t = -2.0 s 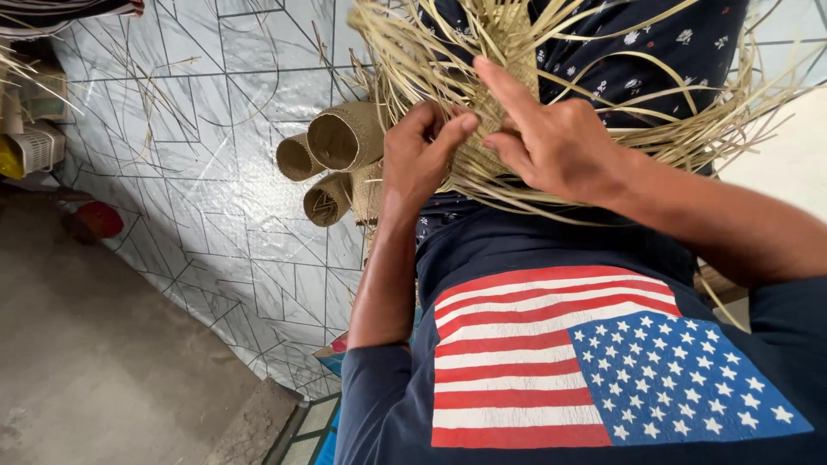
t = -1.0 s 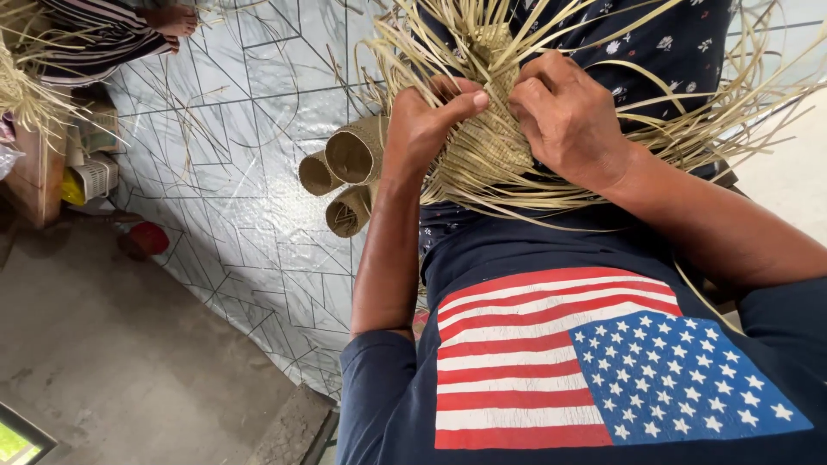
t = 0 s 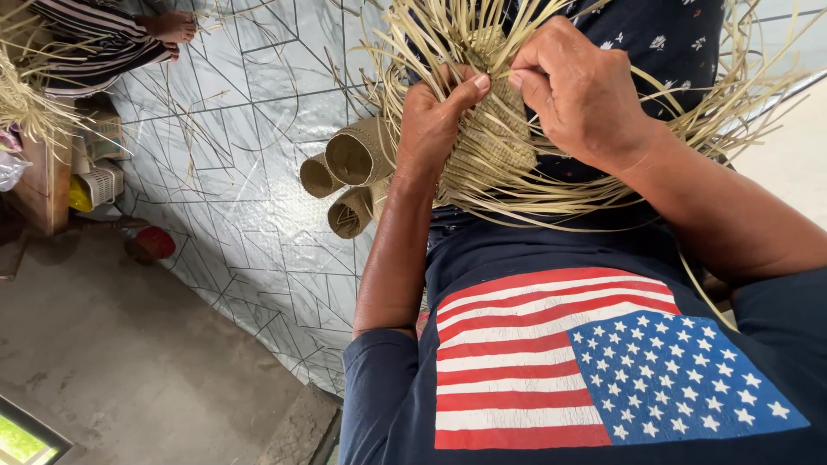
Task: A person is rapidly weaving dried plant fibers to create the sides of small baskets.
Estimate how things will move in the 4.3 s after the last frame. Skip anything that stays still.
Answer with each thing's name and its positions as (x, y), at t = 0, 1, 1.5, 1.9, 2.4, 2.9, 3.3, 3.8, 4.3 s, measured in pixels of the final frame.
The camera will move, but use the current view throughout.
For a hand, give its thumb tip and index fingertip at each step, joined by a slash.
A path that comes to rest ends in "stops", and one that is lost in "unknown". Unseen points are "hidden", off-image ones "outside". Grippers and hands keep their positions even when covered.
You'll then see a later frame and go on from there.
partly woven straw basket: (491, 116) (494, 111) (509, 112) (503, 117) (489, 111) (477, 115) (484, 118) (502, 107) (498, 111)
left hand: (482, 82)/(480, 88) (488, 63)/(493, 67) (487, 140)/(457, 113) (451, 172)/(426, 147) (371, 237)/(374, 230) (442, 151)/(438, 143) (446, 165)/(446, 161) (453, 165)/(446, 146) (457, 147)/(460, 132)
right hand: (515, 74)/(523, 71) (492, 138)/(496, 138) (449, 258)/(422, 256) (454, 232)/(433, 226) (490, 109)/(465, 104) (472, 130)/(451, 120) (460, 123)/(446, 130) (426, 156)/(435, 148) (458, 109)/(450, 78)

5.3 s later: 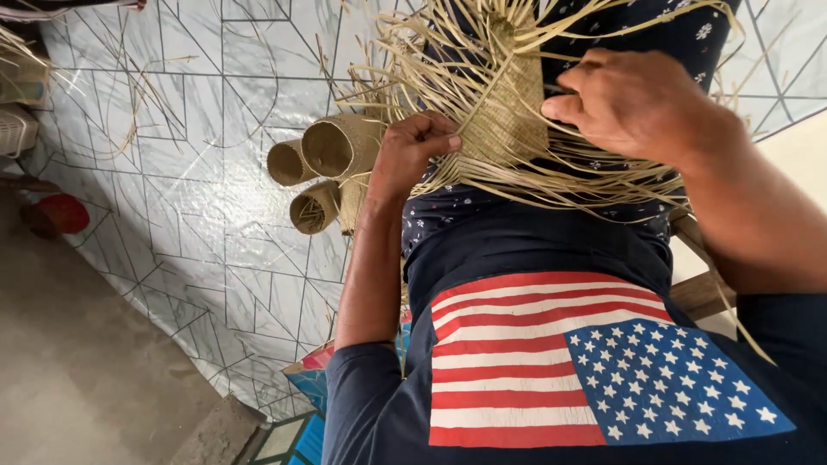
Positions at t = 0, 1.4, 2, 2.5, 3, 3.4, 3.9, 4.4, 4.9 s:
partly woven straw basket: (507, 103) (503, 112) (489, 114) (483, 123) (483, 124) (476, 114) (483, 111) (477, 115) (491, 106)
left hand: (455, 143)/(455, 140) (444, 155)/(443, 147) (431, 152)/(439, 144) (430, 149)/(436, 139) (431, 147)/(432, 148) (420, 143)/(427, 145) (431, 148)/(435, 141) (428, 147)/(434, 144) (439, 135)/(439, 133)
right hand: (549, 106)/(571, 94) (550, 113)/(566, 57) (462, 137)/(449, 141) (455, 133)/(461, 138) (418, 131)/(421, 131) (411, 124)/(414, 120) (436, 112)/(436, 119) (399, 108)/(404, 112) (447, 170)/(440, 169)

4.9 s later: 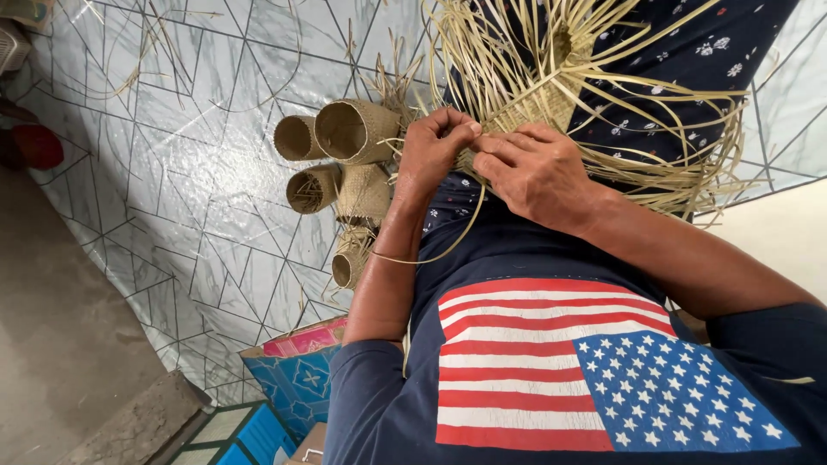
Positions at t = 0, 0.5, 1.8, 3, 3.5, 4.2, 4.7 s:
left hand: (475, 130)/(475, 129) (480, 124)/(483, 120) (493, 131)/(495, 130) (487, 130)/(488, 128) (486, 124)/(492, 128) (492, 138)/(488, 140) (480, 136)/(486, 128)
right hand: (485, 161)/(479, 159) (509, 129)/(504, 128) (505, 113)/(503, 103) (544, 113)/(541, 111) (503, 151)/(525, 151) (492, 108)/(508, 98) (460, 108)/(468, 106)

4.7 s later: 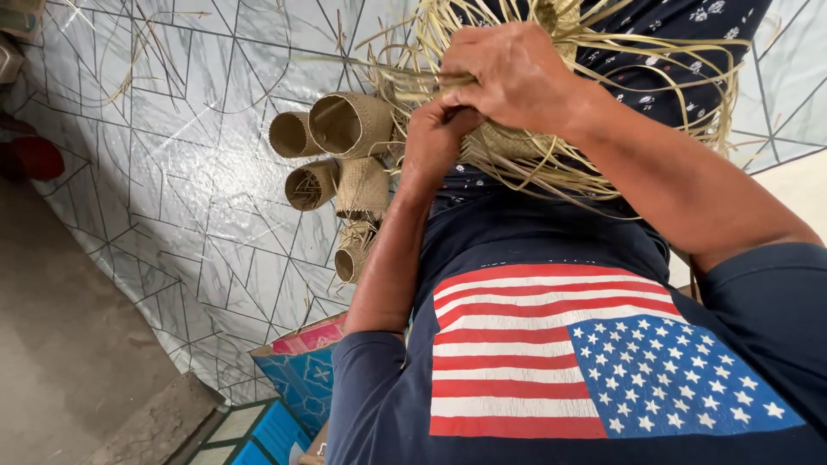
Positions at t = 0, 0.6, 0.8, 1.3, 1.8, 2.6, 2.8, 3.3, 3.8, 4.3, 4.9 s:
partly woven straw basket: (527, 101) (537, 98) (531, 96) (543, 103) (543, 115) (544, 109) (534, 107) (528, 113) (526, 114) (529, 103) (526, 106)
left hand: (476, 118)/(482, 110) (497, 107)/(493, 115) (490, 110)/(498, 113) (509, 134)/(504, 132) (515, 147)/(511, 142) (499, 125)/(496, 125) (492, 119)/(492, 123) (475, 116)/(484, 122) (479, 115)/(474, 131) (488, 116)/(479, 121) (491, 121)/(493, 117)
right hand: (453, 88)/(461, 86) (511, 115)/(525, 112) (525, 117)/(541, 115) (540, 156)/(542, 149) (509, 108)/(508, 122) (502, 101)/(517, 94) (486, 96)/(493, 84) (464, 92)/(462, 80) (463, 86)/(463, 71) (498, 159)/(521, 153) (516, 131)/(539, 125)

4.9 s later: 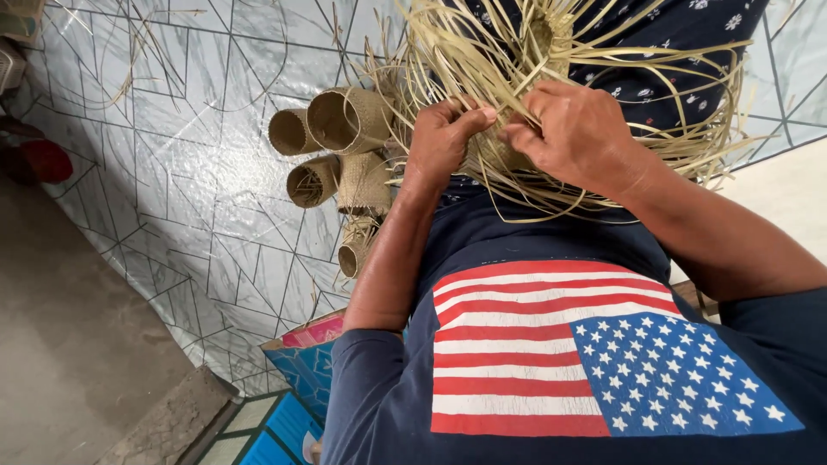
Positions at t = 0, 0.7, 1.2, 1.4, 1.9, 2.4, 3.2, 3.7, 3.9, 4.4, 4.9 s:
partly woven straw basket: (521, 101) (528, 106) (529, 105) (527, 108) (525, 101) (520, 104) (540, 109) (531, 111) (522, 105) (534, 107) (526, 119)
left hand: (485, 117)/(488, 113) (501, 122)/(490, 113) (495, 119)/(485, 136) (488, 119)/(484, 130) (500, 115)/(494, 112) (489, 114)/(492, 117) (510, 129)/(498, 117) (498, 121)/(492, 122) (474, 112)/(488, 115) (499, 132)/(483, 130) (492, 112)/(495, 117)
right hand: (511, 127)/(534, 119) (493, 100)/(494, 95) (479, 85)/(488, 77) (457, 72)/(474, 69) (506, 152)/(515, 144) (508, 132)/(541, 119) (468, 83)/(470, 95) (509, 104)/(514, 104) (517, 129)/(525, 118) (508, 160)/(514, 157) (536, 112)/(534, 107)

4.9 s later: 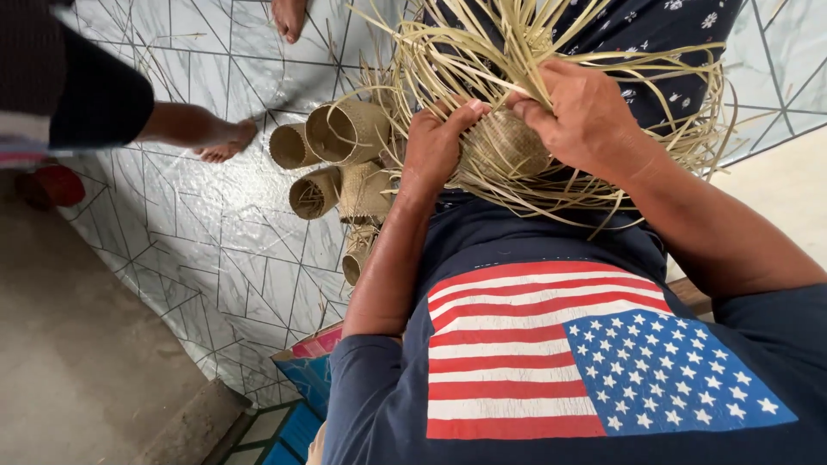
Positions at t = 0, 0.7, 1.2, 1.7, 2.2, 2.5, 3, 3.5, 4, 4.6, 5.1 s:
partly woven straw basket: (512, 114) (516, 114) (528, 120) (525, 120) (523, 121) (515, 114) (524, 120) (530, 128) (516, 129) (516, 124) (527, 122)
left hand: (477, 108)/(481, 114) (492, 110)/(495, 106) (508, 123)/(501, 122) (504, 118)/(492, 138) (501, 118)/(500, 115) (488, 109)/(498, 107) (504, 123)/(501, 121) (505, 139)/(504, 135) (491, 127)/(488, 131) (492, 126)/(483, 135) (497, 132)/(493, 146)
right hand: (521, 106)/(518, 101) (520, 121)/(530, 111) (504, 85)/(503, 75) (507, 92)/(518, 70) (508, 102)/(502, 84) (511, 135)/(514, 120) (559, 134)/(553, 121) (532, 155)/(550, 131) (532, 150)/(543, 140) (495, 153)/(533, 165) (487, 92)/(502, 87)

